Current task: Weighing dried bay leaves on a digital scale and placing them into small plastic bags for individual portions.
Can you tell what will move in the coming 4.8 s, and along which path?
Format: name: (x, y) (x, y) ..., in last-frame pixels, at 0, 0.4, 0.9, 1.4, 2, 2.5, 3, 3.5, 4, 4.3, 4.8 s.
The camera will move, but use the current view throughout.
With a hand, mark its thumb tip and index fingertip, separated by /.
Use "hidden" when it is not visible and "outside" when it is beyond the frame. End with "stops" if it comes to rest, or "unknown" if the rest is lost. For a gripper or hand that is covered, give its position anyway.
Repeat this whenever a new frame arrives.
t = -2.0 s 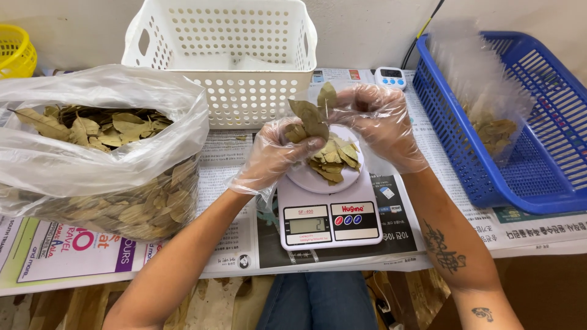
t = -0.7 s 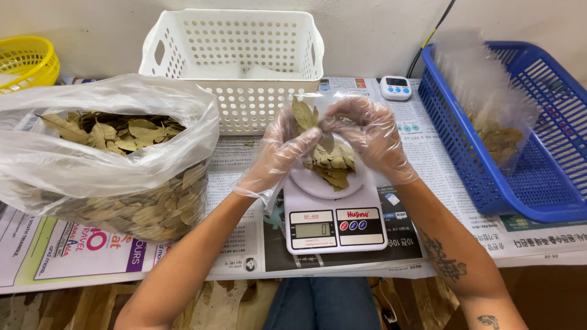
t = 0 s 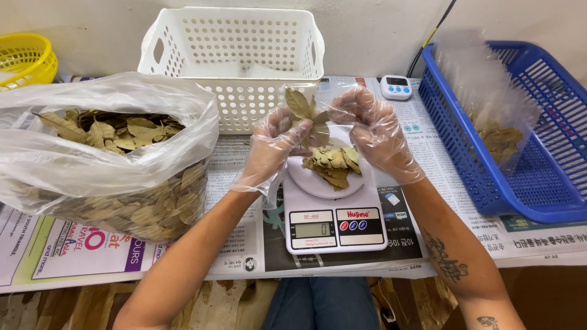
small clear plastic bag filled with bay leaves: (314, 116) (314, 114) (322, 115) (315, 116) (313, 113) (311, 113) (313, 113) (305, 112) (306, 107) (304, 108) (298, 105)
left hand: (313, 125)/(307, 116) (317, 125)/(310, 119) (320, 132)/(309, 116) (326, 140)/(307, 113) (322, 139)/(299, 104) (323, 137)/(305, 120) (317, 134)/(306, 123) (322, 135)/(309, 117) (313, 128)/(300, 112) (307, 121)/(297, 113) (307, 122)/(295, 105)
right hand: (331, 114)/(335, 106) (334, 109)/(340, 99) (329, 113)/(333, 111) (322, 114)/(321, 113) (329, 136)/(325, 127) (324, 132)/(324, 129) (319, 125)/(324, 121) (316, 123)/(320, 119) (341, 96)/(333, 98) (329, 119)/(333, 107) (336, 116)/(364, 68)

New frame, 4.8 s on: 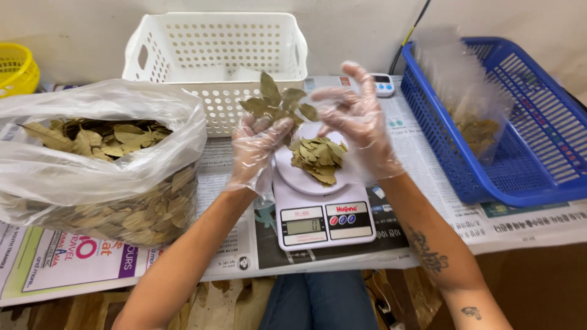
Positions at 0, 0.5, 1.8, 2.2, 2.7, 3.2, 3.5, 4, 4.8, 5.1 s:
small clear plastic bag filled with bay leaves: (283, 105) (316, 112) (487, 126) (472, 121) (475, 127) (475, 127) (475, 127) (467, 126) (476, 131) (480, 132)
left hand: (292, 120)/(280, 105) (295, 119)/(287, 104) (455, 115)/(471, 112) (450, 95)/(452, 79) (346, 72)/(349, 80) (297, 53)/(299, 57) (408, 96)/(409, 96) (455, 122)/(456, 104) (240, 21)/(239, 35) (202, 82)/(194, 72)
right hand: (319, 113)/(344, 66) (337, 119)/(354, 86) (496, 163)/(501, 137) (470, 155)/(471, 124) (485, 131)/(518, 88) (507, 109)/(525, 85) (499, 132)/(501, 115) (471, 146)/(478, 121) (377, 66)/(364, 40) (268, 55)/(260, 44)

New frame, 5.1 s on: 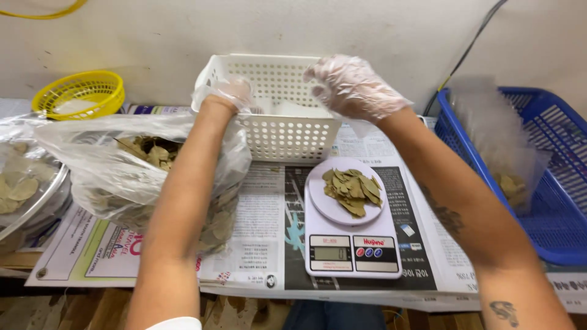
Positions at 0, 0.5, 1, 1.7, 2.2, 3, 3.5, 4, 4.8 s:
small clear plastic bag: hidden hidden (309, 81) (345, 120) (347, 135) (336, 150) (336, 142) (328, 148) (332, 152)
left hand: (252, 108)/(246, 99) (256, 104)/(247, 102) (260, 99)/(238, 83) (333, 101)/(335, 103) (344, 132)/(339, 130) (334, 155)/(307, 157) (332, 149)/(324, 132) (326, 143)/(327, 121) (334, 189)/(346, 133)
right hand: (315, 91)/(309, 81) (295, 128)/(300, 120) (304, 59)/(311, 69) (341, 146)/(354, 102) (357, 143)/(362, 129) (343, 164)/(351, 157) (368, 151)/(347, 142) (411, 141)/(331, 138) (418, 139)/(334, 137)

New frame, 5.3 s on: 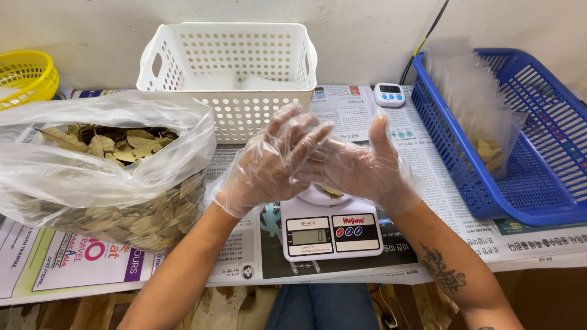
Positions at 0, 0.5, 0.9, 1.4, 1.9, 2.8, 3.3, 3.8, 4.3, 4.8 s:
small clear plastic bag: (307, 142) (299, 129) (279, 119) (280, 117) (282, 117) (284, 121) (285, 130) (285, 127) (288, 133) (291, 134)
small bunch of dried bay leaves: hidden hidden hidden hidden hidden (327, 157) (322, 157) (334, 140) (349, 124) (347, 123)
left hand: (312, 172)/(335, 127) (296, 155)/(303, 101) (278, 135)/(266, 78) (286, 133)/(262, 83) (286, 134)/(261, 84) (287, 138)/(275, 97) (287, 153)/(290, 102) (285, 146)/(284, 90) (296, 154)/(285, 99) (301, 157)/(282, 102)
right hand: (384, 118)/(297, 125) (394, 103)/(315, 128) (311, 175)/(303, 135) (296, 165)/(292, 144) (353, 119)/(343, 116) (337, 151)/(323, 139) (338, 165)/(315, 152) (344, 133)/(335, 133) (347, 125)/(347, 114) (359, 118)/(352, 119)

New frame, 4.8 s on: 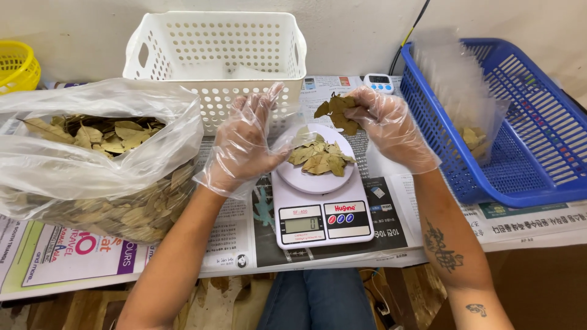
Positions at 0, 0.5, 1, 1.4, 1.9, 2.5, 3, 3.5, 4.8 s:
small clear plastic bag: (283, 124) (284, 128) (286, 127) (288, 128) (283, 124) (296, 124) (293, 125) (290, 125) (289, 121)
small bunch of dried bay leaves: (338, 112) (318, 125) (332, 121) (321, 130) (316, 122) (304, 119) (288, 137) (282, 136) (280, 132)
left hand: (293, 146)/(273, 92) (298, 156)/(278, 102) (294, 151)/(275, 97) (292, 151)/(282, 94) (288, 138)/(270, 88) (301, 143)/(292, 95) (294, 150)/(287, 95) (294, 141)/(271, 93) (296, 136)/(284, 77)
right hand: (350, 107)/(343, 107) (332, 116)/(323, 117) (337, 117)/(330, 123) (331, 125)/(324, 131) (324, 124)/(312, 118) (316, 109)/(313, 102) (310, 116)/(314, 97) (337, 103)/(336, 90) (344, 194)/(331, 194)

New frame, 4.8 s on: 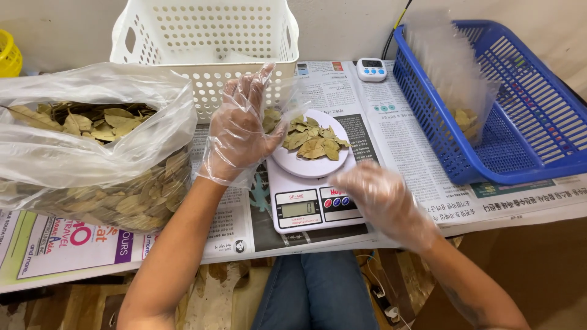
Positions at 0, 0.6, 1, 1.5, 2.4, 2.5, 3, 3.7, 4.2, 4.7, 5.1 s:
small clear plastic bag: (281, 107) (279, 106) (275, 107) (274, 108) (276, 100) (275, 104) (299, 86) (305, 102) (301, 111) (303, 108) (304, 90)
small bunch of dried bay leaves: (272, 119) (271, 117) (267, 117) (268, 119) (266, 113) (267, 117) (295, 101) (304, 113) (301, 120) (302, 116) (301, 94)
left hand: (288, 123)/(275, 61) (289, 120)/(271, 54) (288, 120)/(269, 53) (287, 123)/(272, 54) (280, 119)/(260, 57) (286, 117)/(265, 56) (269, 98)/(242, 70) (291, 114)/(283, 103) (290, 111)/(286, 103) (288, 109)/(282, 101) (296, 123)/(286, 108)
right hand: (339, 180)/(325, 180) (346, 92)/(339, 82) (289, 164)/(279, 128) (308, 158)/(297, 120) (278, 97)/(290, 83) (279, 101)/(292, 87) (326, 76)/(326, 60) (349, 86)/(313, 95) (315, 112)/(301, 98) (329, 106)/(313, 93) (328, 82)/(323, 81)

